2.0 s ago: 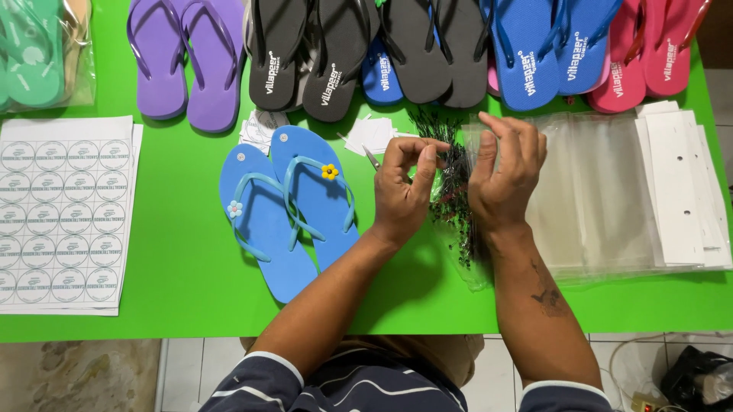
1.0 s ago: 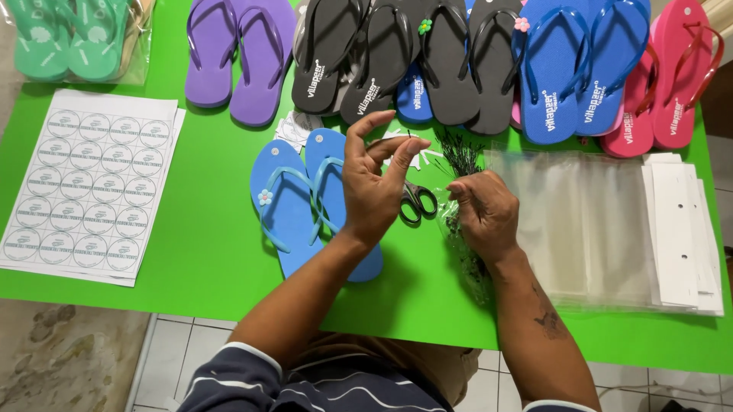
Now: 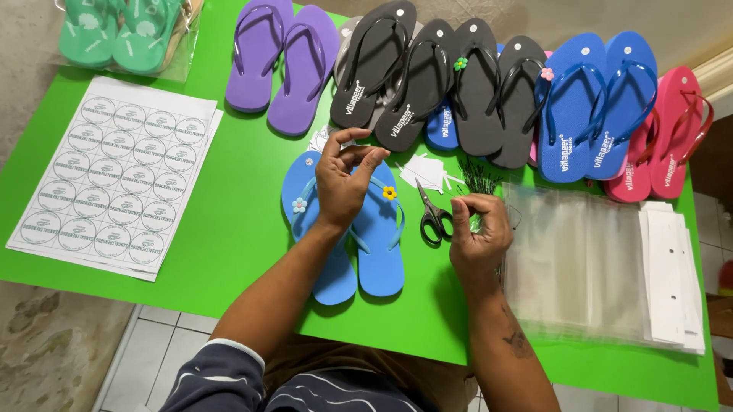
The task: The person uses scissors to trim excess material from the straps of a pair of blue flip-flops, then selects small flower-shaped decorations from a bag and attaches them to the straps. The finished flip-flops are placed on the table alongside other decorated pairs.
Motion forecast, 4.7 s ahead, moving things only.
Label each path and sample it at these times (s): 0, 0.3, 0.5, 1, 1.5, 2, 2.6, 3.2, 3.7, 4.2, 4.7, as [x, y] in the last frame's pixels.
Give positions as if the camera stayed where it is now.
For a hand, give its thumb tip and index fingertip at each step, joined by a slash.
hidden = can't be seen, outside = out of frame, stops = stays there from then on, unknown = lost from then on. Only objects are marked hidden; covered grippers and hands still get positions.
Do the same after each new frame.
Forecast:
thin black tag string: [421, 177] [424, 178] [418, 177] [417, 184] [436, 206] [433, 213] [404, 182] [430, 202] [405, 194] [413, 184] [410, 229]
left hand: [387, 152]/[371, 134] [385, 151]/[373, 134] [377, 147]/[362, 132] [399, 160]/[386, 152] [438, 196]/[436, 178] [444, 208]/[441, 193] [383, 146]/[385, 155] [431, 191]/[428, 186] [382, 149]/[382, 147] [395, 160]/[395, 160] [407, 217]/[397, 195]
right hand: [458, 200]/[459, 201] [465, 199]/[468, 201] [460, 203]/[458, 206] [424, 213]/[430, 192] [444, 213]/[434, 223] [414, 221]/[420, 234] [418, 219]/[416, 230] [432, 210]/[424, 214] [427, 213]/[419, 220] [431, 212]/[426, 196] [410, 225]/[406, 225]

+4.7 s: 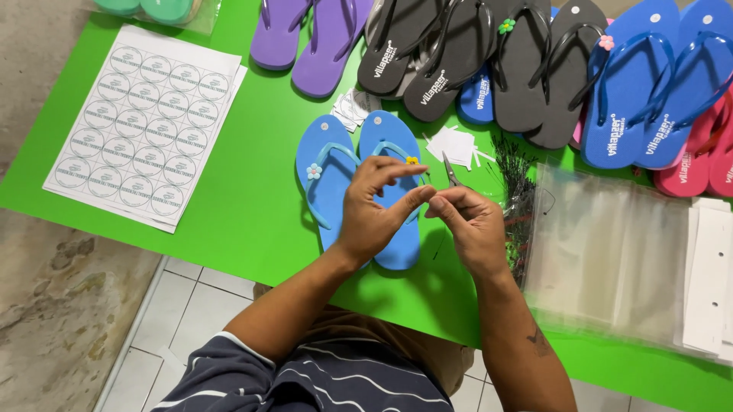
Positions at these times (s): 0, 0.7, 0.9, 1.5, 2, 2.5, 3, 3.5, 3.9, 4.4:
light blue flip-flop with white flower: [331, 190] [354, 205] stops
light blue flip-flop with yellow flower: [391, 189] [412, 211] stops
thin black tag string: [433, 203] [474, 168] [463, 182] [424, 191] [424, 193] [394, 197] [396, 195] [409, 192] [405, 187] [403, 187]
left hand: [431, 189]/[423, 164] [395, 199]/[393, 172] [382, 188]/[378, 171] [383, 199]/[384, 184] [381, 201]/[379, 182] [383, 198]/[380, 184] [374, 185]/[370, 186] [404, 190]/[401, 186] [394, 182]/[395, 178] [398, 183]/[395, 180]
right hand: [434, 199]/[429, 199] [479, 174]/[476, 170] [460, 179]/[465, 175] [428, 191]/[434, 191] [432, 197]/[434, 198] [411, 197]/[405, 196] [421, 193]/[423, 195] [418, 193]/[426, 197] [412, 190]/[419, 188] [410, 188]/[415, 187]

